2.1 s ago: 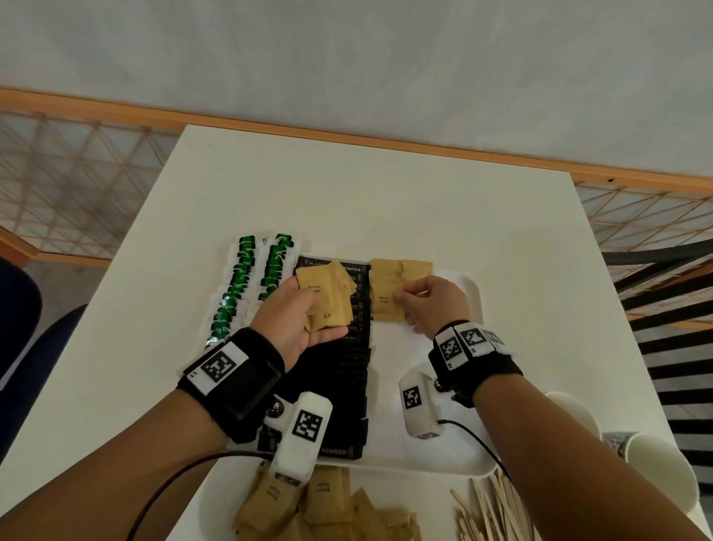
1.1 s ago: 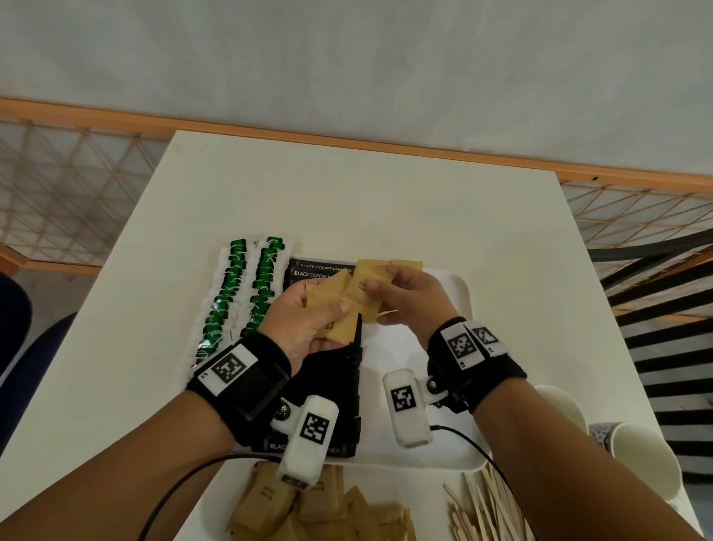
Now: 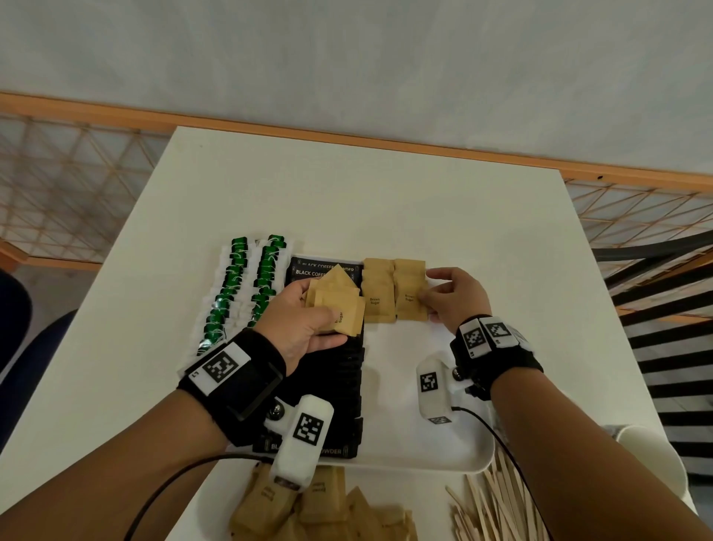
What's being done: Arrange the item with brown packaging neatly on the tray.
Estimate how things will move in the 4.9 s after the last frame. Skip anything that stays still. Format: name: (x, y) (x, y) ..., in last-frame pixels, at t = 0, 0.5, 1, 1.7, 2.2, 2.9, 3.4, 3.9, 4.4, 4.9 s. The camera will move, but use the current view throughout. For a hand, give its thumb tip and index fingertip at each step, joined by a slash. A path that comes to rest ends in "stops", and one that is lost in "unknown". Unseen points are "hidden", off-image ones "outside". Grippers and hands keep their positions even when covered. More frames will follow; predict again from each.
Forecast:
stack of brown sugar packets: (335, 300) (338, 301) (338, 301) (337, 302) (332, 303) (320, 289) (329, 293) (334, 298) hidden hidden
brown sugar packet: hidden hidden hidden hidden (362, 307) (383, 322) (376, 314) (377, 316) stops
brown sugar packet: hidden hidden hidden hidden hidden hidden hidden (361, 317) (422, 309) (410, 311)
left hand: (341, 314)/(333, 285) (347, 314)/(338, 286) (346, 313)/(337, 287) (345, 313)/(335, 287) (352, 301)/(340, 289) (319, 296)/(319, 276) (331, 307)/(327, 280) (351, 309)/(338, 291) (331, 297)/(331, 283) (334, 304)/(338, 285)
right hand: (421, 293)/(425, 276) (417, 291)/(427, 275) (399, 314)/(430, 270) (377, 318)/(432, 255) (355, 296)/(354, 286) (397, 313)/(405, 295) (388, 310)/(396, 292) (360, 307)/(357, 291) (426, 307)/(425, 309) (415, 305)/(425, 302)

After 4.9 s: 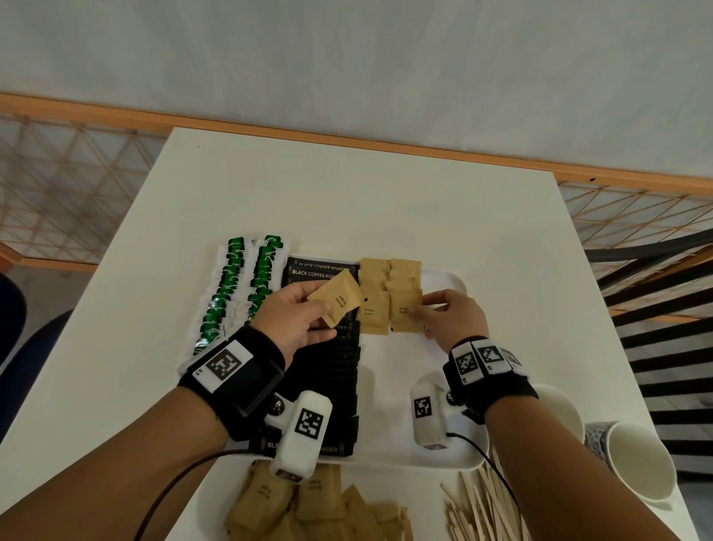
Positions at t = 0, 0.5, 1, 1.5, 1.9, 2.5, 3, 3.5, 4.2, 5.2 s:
brown sugar packet: (336, 298) (356, 308) (382, 320) (376, 323) stops
pile of brown sugar packets: (315, 509) (315, 509) (315, 509) (315, 509) (315, 509) (315, 509) outside outside (326, 539) (326, 539)
stack of brown sugar packets: hidden hidden hidden hidden hidden hidden hidden (313, 529) (254, 519) (302, 458)
left hand: (330, 303)/(334, 285) (343, 315)/(339, 285) (343, 301)/(345, 290) (368, 330)/(378, 322) (373, 327)/(380, 319) (326, 340)/(333, 332) outside/(293, 513) outside/(322, 506) (251, 502)/(270, 465) (325, 453)/(335, 416)
right hand: (410, 304)/(420, 301) (402, 284)/(399, 283) (392, 319)/(394, 320) (383, 320)/(397, 319) (407, 324)/(413, 314) (402, 349)/(401, 346) outside/(356, 503) outside/(326, 501) outside (328, 460)/(331, 443)

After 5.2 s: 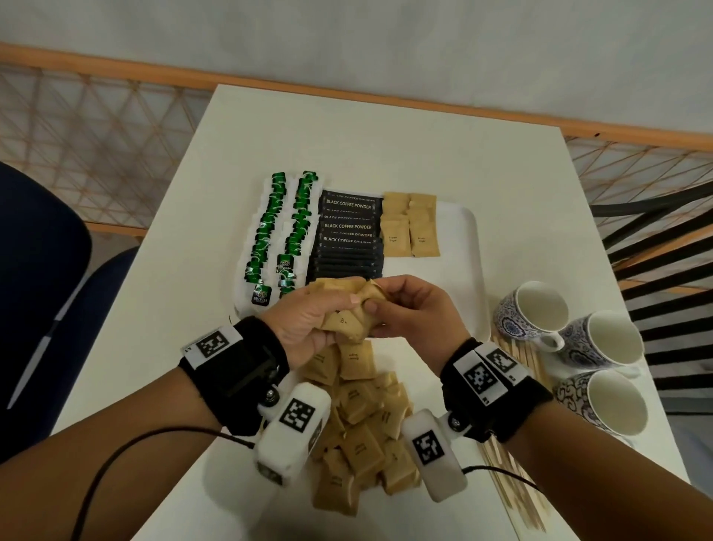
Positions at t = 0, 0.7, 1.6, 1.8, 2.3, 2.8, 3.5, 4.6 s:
stack of brown sugar packets: (345, 307) (351, 273) (348, 248) stops
brown sugar packet: hidden (395, 244) (426, 242) (426, 247) (425, 247) (424, 238) (424, 242) (423, 234)
left hand: (363, 301)/(369, 285) (366, 253)/(366, 251) (360, 245)/(360, 233) (356, 250)/(360, 234) (359, 254)/(364, 238) (358, 253)/(363, 236) (362, 259)/(367, 241) (372, 253)/(371, 241)
right hand: (366, 308)/(368, 293) (400, 248)/(405, 243) (431, 236)/(424, 229) (430, 234)/(432, 227) (418, 251)/(434, 237) (419, 247)/(432, 230) (423, 248)/(440, 229) (382, 248)/(383, 240)

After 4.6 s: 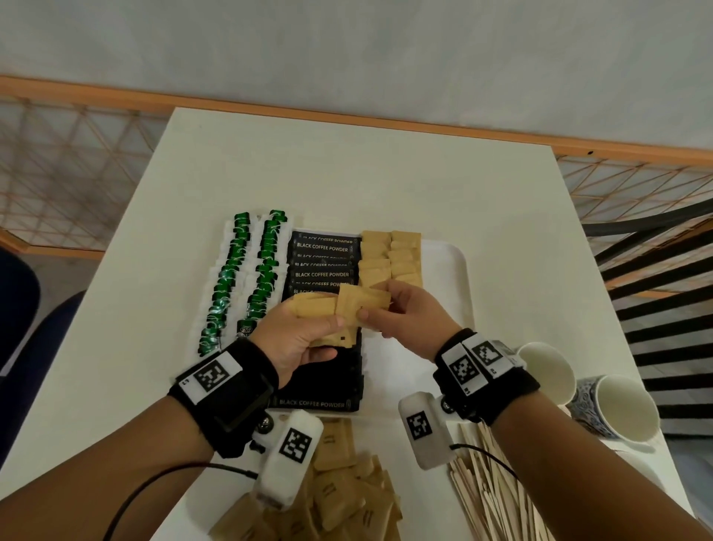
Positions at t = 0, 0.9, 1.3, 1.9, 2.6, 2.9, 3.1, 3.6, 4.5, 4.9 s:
stack of brown sugar packets: (322, 316) (325, 318) (327, 318) (332, 309) (352, 312) (393, 346) (407, 343) (405, 335) (336, 303) (335, 299)
brown sugar packet: (362, 305) (376, 302) (376, 302) (378, 298) (381, 294) (381, 294) (381, 294) (381, 294) hidden hidden
brown sugar packet: hidden hidden hidden (370, 319) (408, 315) (416, 306) (413, 301) (411, 294) (410, 284) (410, 284)
brown sugar packet: hidden hidden hidden hidden hidden hidden hidden hidden (389, 307) (381, 320)
left hand: (347, 319)/(346, 301) (335, 321)/(334, 302) (335, 324)/(335, 303) (349, 311)/(347, 294) (359, 311)/(352, 293) (400, 351)/(401, 330) (417, 351)/(417, 333) (411, 343)/(407, 319) (345, 309)/(351, 287) (344, 310)/(341, 286)
right hand: (359, 311)/(360, 301) (377, 295)/(392, 296) (381, 293)/(399, 285) (366, 321)/(370, 303) (403, 312)/(403, 305) (418, 303)/(422, 297) (415, 304)/(425, 296) (413, 295)/(424, 291) (398, 304)/(402, 303) (386, 312)/(396, 313)

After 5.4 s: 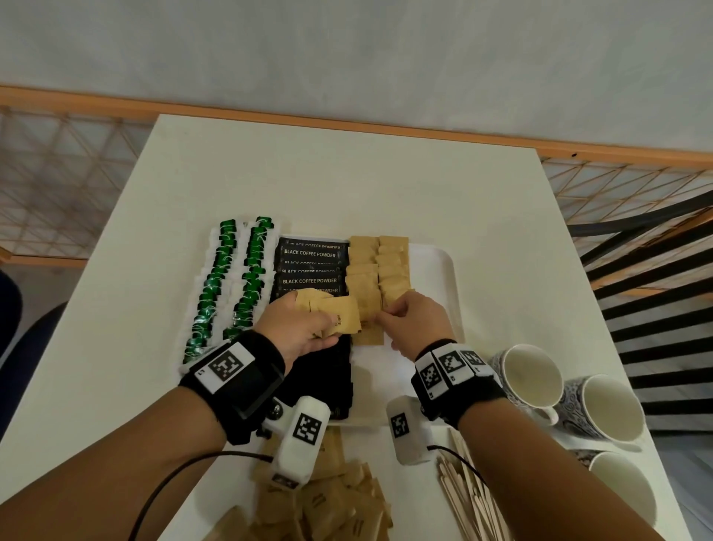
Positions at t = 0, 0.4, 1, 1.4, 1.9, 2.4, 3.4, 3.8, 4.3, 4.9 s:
stack of brown sugar packets: (328, 311) (325, 303) (364, 308) (374, 303) hidden hidden hidden hidden hidden hidden
brown sugar packet: hidden (363, 336) (403, 319) (404, 320) (403, 321) (400, 302) (400, 302) (405, 322) (401, 314) (400, 315)
brown sugar packet: hidden hidden hidden hidden (362, 303) (372, 334) (371, 347) (377, 355) (375, 333) (373, 336)
left hand: (336, 324)/(331, 300) (350, 322)/(340, 302) (366, 326)/(376, 302) (378, 321)/(380, 293) (361, 321)/(357, 290) (367, 320)/(356, 289) (360, 334)/(355, 322) (375, 357)/(371, 337) (368, 325)/(377, 314) (368, 331)/(376, 309)
right hand: (374, 310)/(387, 315) (360, 315)/(355, 305) (413, 307)/(417, 305) (404, 323)/(413, 304) (409, 304)/(420, 286) (376, 324)/(379, 324) (381, 339)/(386, 337) (402, 336)/(408, 324) (396, 324)/(418, 291) (389, 331)/(417, 291)

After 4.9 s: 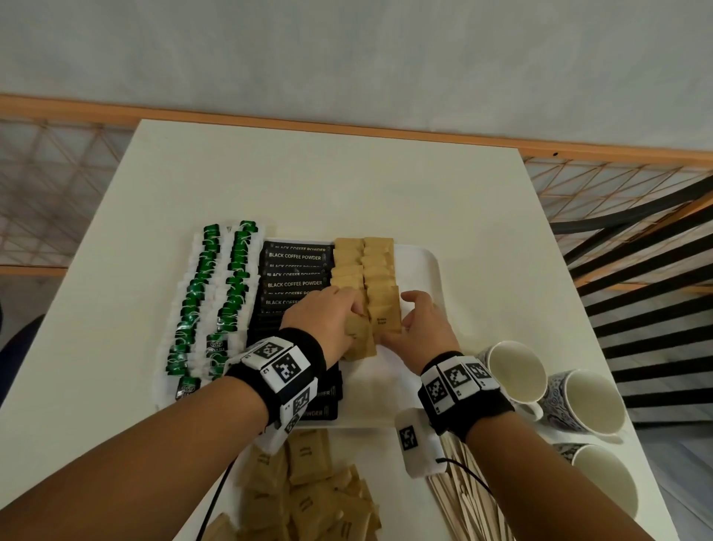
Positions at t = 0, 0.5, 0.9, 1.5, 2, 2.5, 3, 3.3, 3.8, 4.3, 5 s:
pile of brown sugar packets: (310, 496) (310, 496) (311, 519) outside outside stops
handful of brown sugar packets: hidden hidden hidden (340, 478) (361, 480) (370, 478) (370, 460) (378, 465) (374, 466) (343, 455) (321, 416)
handful of brown sugar packets: hidden hidden hidden (271, 534) (303, 513) (325, 514) (317, 511) outside (300, 534) (275, 460) (288, 442)
left hand: (354, 332)/(362, 310) (269, 409)/(270, 392) outside/(215, 489) (261, 512)/(253, 506) outside/(313, 452) (336, 537)/(332, 468) (309, 526)/(325, 481) outside/(338, 495) outside/(310, 510) (298, 466)/(293, 446) (317, 429)/(306, 412)
right hand: (375, 332)/(403, 292) (360, 407)/(357, 383) outside/(348, 460) (325, 509)/(324, 465) (360, 497)/(353, 481) (367, 500)/(362, 480) (373, 475)/(370, 456) (376, 481)/(371, 463) (370, 478)/(368, 463) (340, 474)/(346, 437) (332, 410)/(326, 410)

